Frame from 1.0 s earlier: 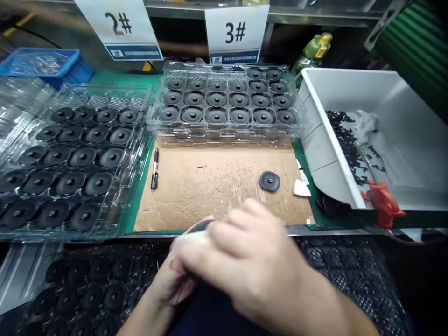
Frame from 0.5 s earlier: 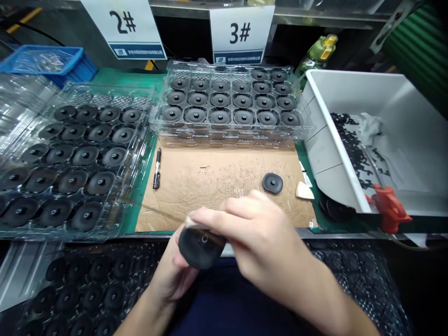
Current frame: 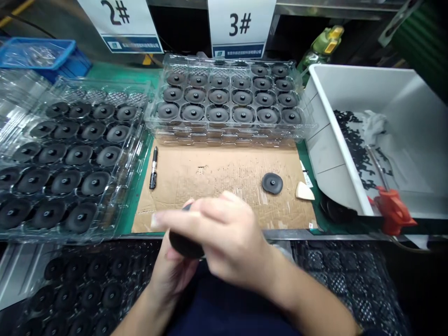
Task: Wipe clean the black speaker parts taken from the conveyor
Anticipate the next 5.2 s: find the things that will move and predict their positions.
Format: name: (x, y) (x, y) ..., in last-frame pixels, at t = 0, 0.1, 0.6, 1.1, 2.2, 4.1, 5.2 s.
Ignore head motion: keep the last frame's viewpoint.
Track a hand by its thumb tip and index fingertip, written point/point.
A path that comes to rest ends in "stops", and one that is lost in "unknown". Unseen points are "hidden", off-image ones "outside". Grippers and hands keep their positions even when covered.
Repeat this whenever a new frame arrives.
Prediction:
black speaker part: (186, 242) (191, 216) (199, 214) (196, 223) (197, 245) (198, 227) (205, 224)
white wedge sponge: (158, 222) (212, 202) (236, 199) (214, 225) (183, 223) (164, 257) (213, 212)
left hand: (185, 240)/(194, 208) (181, 230)/(187, 201) (185, 224)/(195, 199) (192, 236)/(199, 210) (184, 248)/(203, 214) (186, 238)/(192, 213) (190, 231)/(197, 201)
right hand: (201, 225)/(173, 213) (218, 208)/(202, 195) (237, 209)/(228, 189) (208, 254)/(185, 233) (225, 248)/(190, 239) (193, 265)/(164, 250) (231, 218)/(213, 208)

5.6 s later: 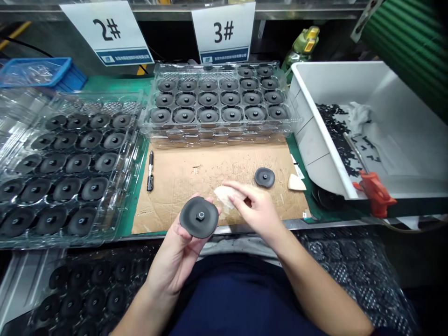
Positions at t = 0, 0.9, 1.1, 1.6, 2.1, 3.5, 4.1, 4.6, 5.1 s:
black speaker part: (199, 217) (191, 240) (178, 241) (175, 241) (182, 243) (357, 251) (343, 247) hidden hidden
white wedge sponge: (227, 195) (168, 223) (211, 192) (209, 197) stops
black speaker part: (328, 199) (328, 199) (328, 199) (328, 199) (328, 199) (328, 199) (328, 199) (328, 199) (324, 218)
left hand: (185, 223)/(198, 201) (182, 239)/(196, 206) (148, 254)/(182, 214) (173, 276)/(146, 216) (189, 258)/(160, 203) unknown
right hand: (228, 203)/(219, 191) (196, 220)/(165, 223) (215, 193)/(205, 185) (211, 206)/(199, 204) (191, 249)/(187, 239) (361, 247)/(359, 252) (349, 244)/(349, 243) (331, 210)/(347, 208) (309, 208)/(326, 203)

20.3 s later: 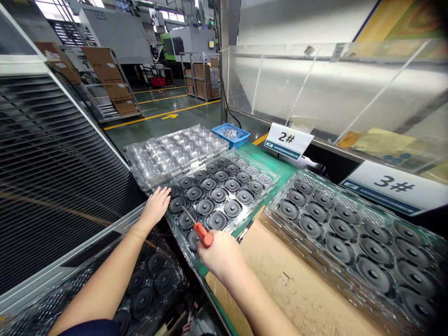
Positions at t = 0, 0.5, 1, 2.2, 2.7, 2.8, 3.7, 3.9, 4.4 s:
red air blow gun with metal nozzle: (202, 233) (202, 237) (205, 238) (221, 224) (235, 218) (235, 218) (234, 223) (238, 238) (259, 251)
left hand: (172, 199)/(171, 190) (176, 202)/(173, 192) (178, 201)/(174, 191) (190, 189)/(187, 180) (204, 183)/(201, 174) (204, 183)/(202, 174) (204, 183)/(202, 174) (204, 182)/(202, 173) (227, 204)/(230, 192)
right hand: (205, 246)/(206, 250) (205, 249)/(206, 254) (207, 249)/(209, 254) (223, 237)/(223, 242) (233, 226)/(234, 233) (233, 226)/(235, 233) (234, 234)/(236, 239) (238, 249)/(239, 254) (256, 259)/(257, 270)

